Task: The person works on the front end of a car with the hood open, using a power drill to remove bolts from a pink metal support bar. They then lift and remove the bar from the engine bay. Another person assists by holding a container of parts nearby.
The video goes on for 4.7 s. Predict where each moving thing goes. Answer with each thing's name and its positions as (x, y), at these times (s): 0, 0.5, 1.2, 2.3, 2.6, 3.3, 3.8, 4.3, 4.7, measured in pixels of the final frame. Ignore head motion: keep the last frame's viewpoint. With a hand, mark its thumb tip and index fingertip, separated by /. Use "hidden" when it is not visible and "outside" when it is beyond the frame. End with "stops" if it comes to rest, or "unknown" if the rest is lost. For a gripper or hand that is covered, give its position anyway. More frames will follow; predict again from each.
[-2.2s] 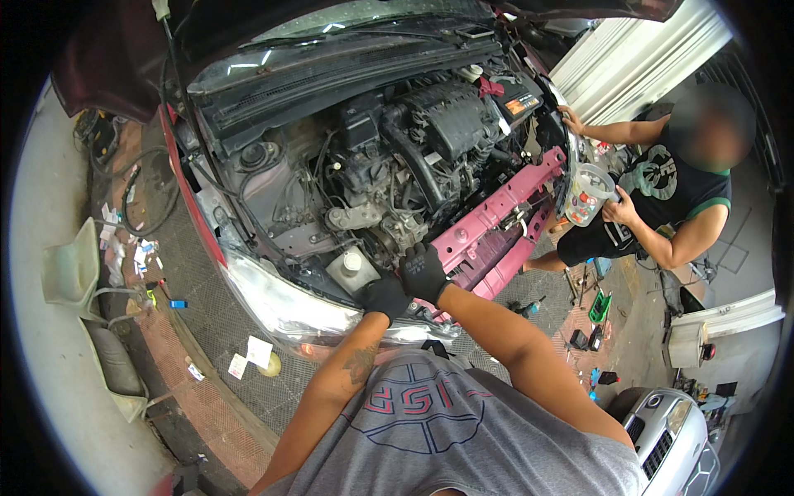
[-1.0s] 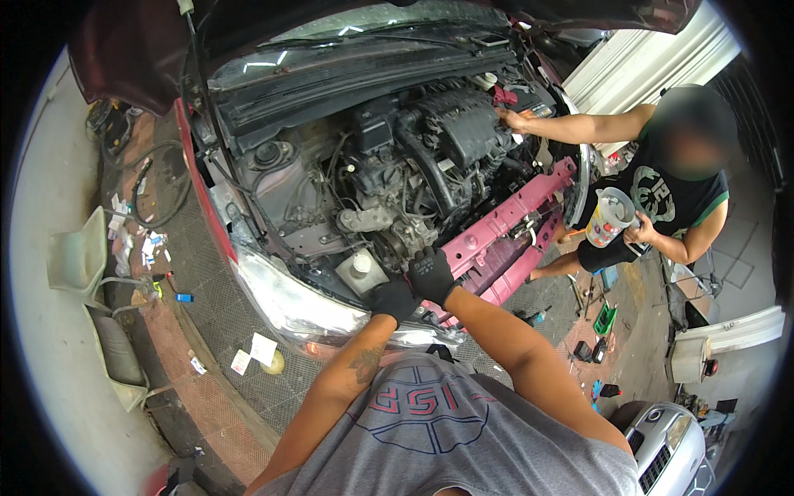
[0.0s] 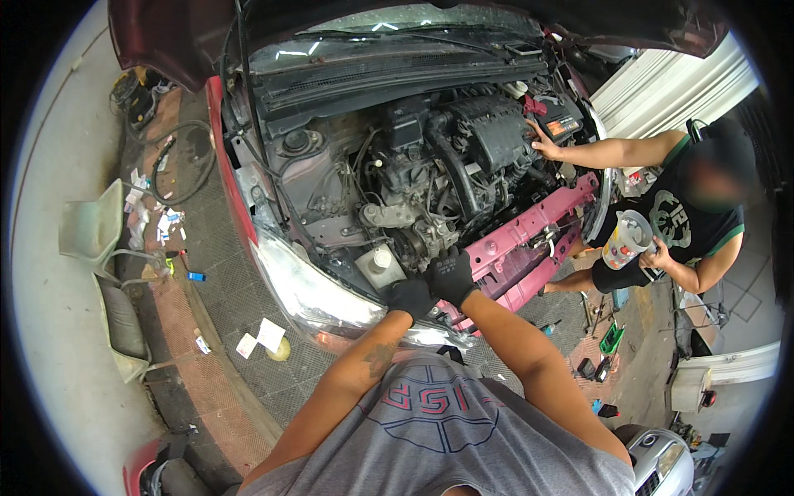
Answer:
left hand: (443, 296)/(423, 289) (440, 299)/(419, 281) (436, 296)/(418, 280) (431, 301)/(416, 286) (433, 300)/(416, 287) (435, 296)/(419, 283) (436, 288)/(425, 284) (437, 291)/(426, 281) (428, 306)/(418, 292)

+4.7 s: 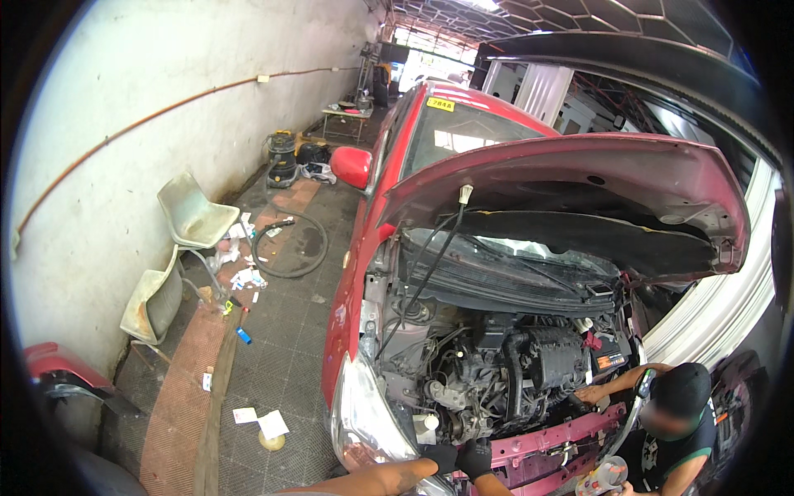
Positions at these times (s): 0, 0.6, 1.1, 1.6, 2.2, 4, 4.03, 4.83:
left hand: (442, 473)/(438, 461) (444, 463)/(440, 446) (380, 388)/(366, 363) (379, 386)/(367, 361) (380, 386)/(369, 362) (376, 386)/(364, 362) (377, 386)/(364, 362) (377, 419)/(345, 406)
right hand: (461, 450)/(468, 448) (446, 446)/(455, 447) (455, 448)/(463, 441) (452, 449)/(463, 436) (453, 450)/(465, 439) (473, 445)/(482, 437) (488, 442)/(497, 435) (548, 410)/(554, 404)

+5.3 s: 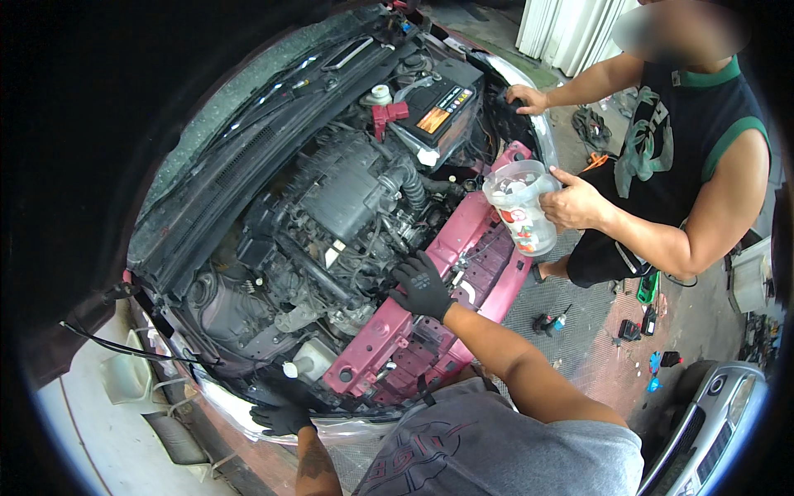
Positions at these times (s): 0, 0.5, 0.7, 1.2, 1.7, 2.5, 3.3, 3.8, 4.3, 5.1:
left hand: (271, 401)/(250, 408) (272, 398)/(250, 411) (272, 395)/(250, 408) (274, 397)/(251, 410) (274, 404)/(253, 415) (282, 391)/(259, 408) (247, 391)/(227, 400) (239, 385)/(225, 390) stops
right hand: (393, 292)/(396, 271) (392, 293)/(396, 275) (393, 292)/(398, 275) (392, 277)/(396, 255) (422, 194)/(415, 184) (393, 279)/(393, 272) (342, 367)/(337, 362) (314, 332)/(308, 318) (185, 213)/(194, 187) (258, 320)/(266, 313)

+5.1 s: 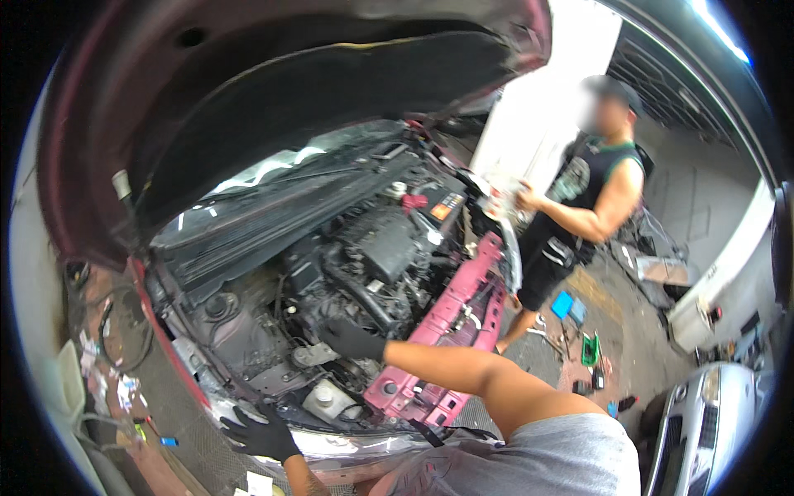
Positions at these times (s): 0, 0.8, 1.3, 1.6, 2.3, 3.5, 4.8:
left hand: (255, 408)/(231, 414) (256, 406)/(229, 407) (255, 406)/(229, 407) (257, 405)/(229, 407) (259, 410)/(229, 411) (514, 385)/(501, 387) (618, 287)/(608, 285)
right hand: (313, 331)/(315, 331) (509, 439)/(508, 440) (494, 429)/(492, 432) (497, 441)/(499, 446) (513, 438)/(512, 441) (556, 413)/(555, 415) (561, 234)/(553, 230)

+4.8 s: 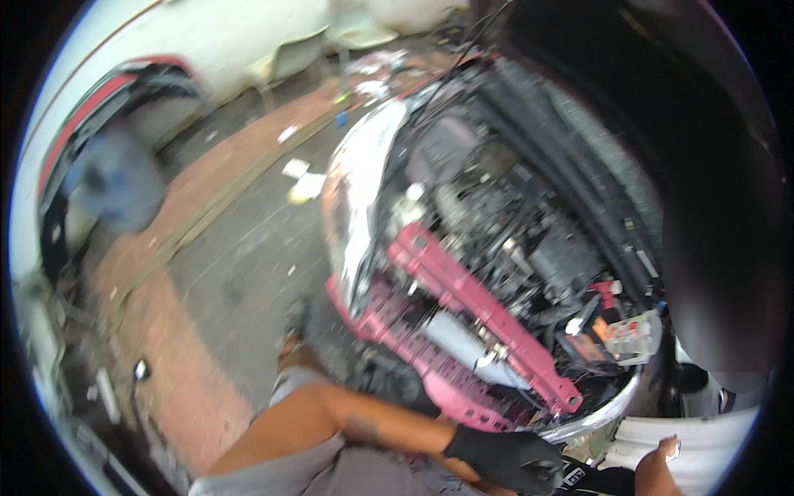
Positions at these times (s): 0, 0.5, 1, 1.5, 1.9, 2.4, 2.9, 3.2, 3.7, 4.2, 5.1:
small metal cap: hidden (212, 216) (227, 108) (255, 38) hidden hidden hidden hidden hidden hidden hidden
left hand: outside/(549, 488) (295, 146)/(326, 128) (311, 29)/(336, 20) outside (261, 1)/outside (284, 87)/(286, 93) (280, 150)/(276, 149) (289, 200)/(287, 195) (310, 269)/(313, 270) (360, 311)/(355, 307) (502, 392)/(510, 377)
right hand: (617, 410)/(620, 399) (651, 280)/(659, 275) (562, 54)/(575, 62) (359, 3)/(364, 5) (313, 59)/(315, 60) (278, 248)/(279, 252) (178, 285)/(178, 290) (190, 339)/(193, 335) (199, 369)/(201, 365) (288, 459)/(287, 454) (468, 477)/(465, 473)

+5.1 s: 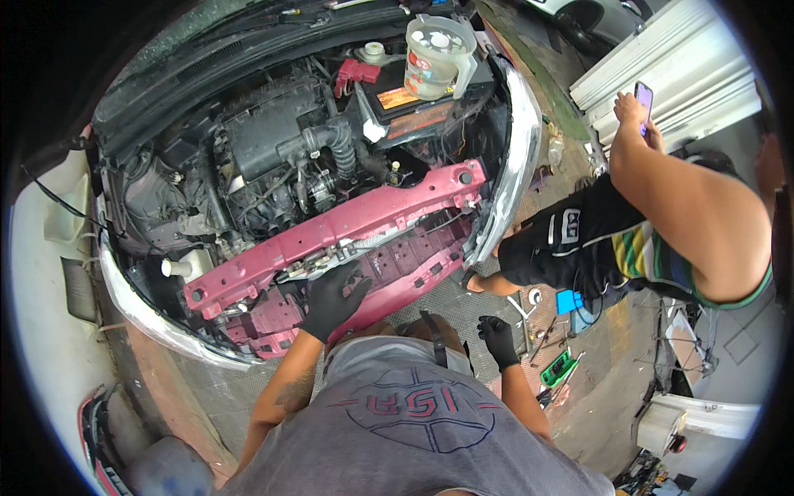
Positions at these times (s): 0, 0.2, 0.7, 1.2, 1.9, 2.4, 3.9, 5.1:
small metal cap: hidden hidden (498, 166) (499, 170) (502, 170) (492, 171) hidden (468, 154)
left hand: (367, 285)/(358, 263) (417, 252)/(406, 218) (453, 205)/(444, 167) (455, 205)/(445, 169) (454, 202)/(442, 170) (382, 178)/(375, 185) (385, 173)/(378, 177) (466, 201)/(449, 170)
right hand: (483, 323)/(480, 321) (498, 269)/(499, 266) (494, 174)/(497, 166) (494, 178)/(497, 167) (495, 180)/(498, 169) (491, 180)/(492, 168) (490, 181)/(486, 175) (469, 155)/(465, 151)

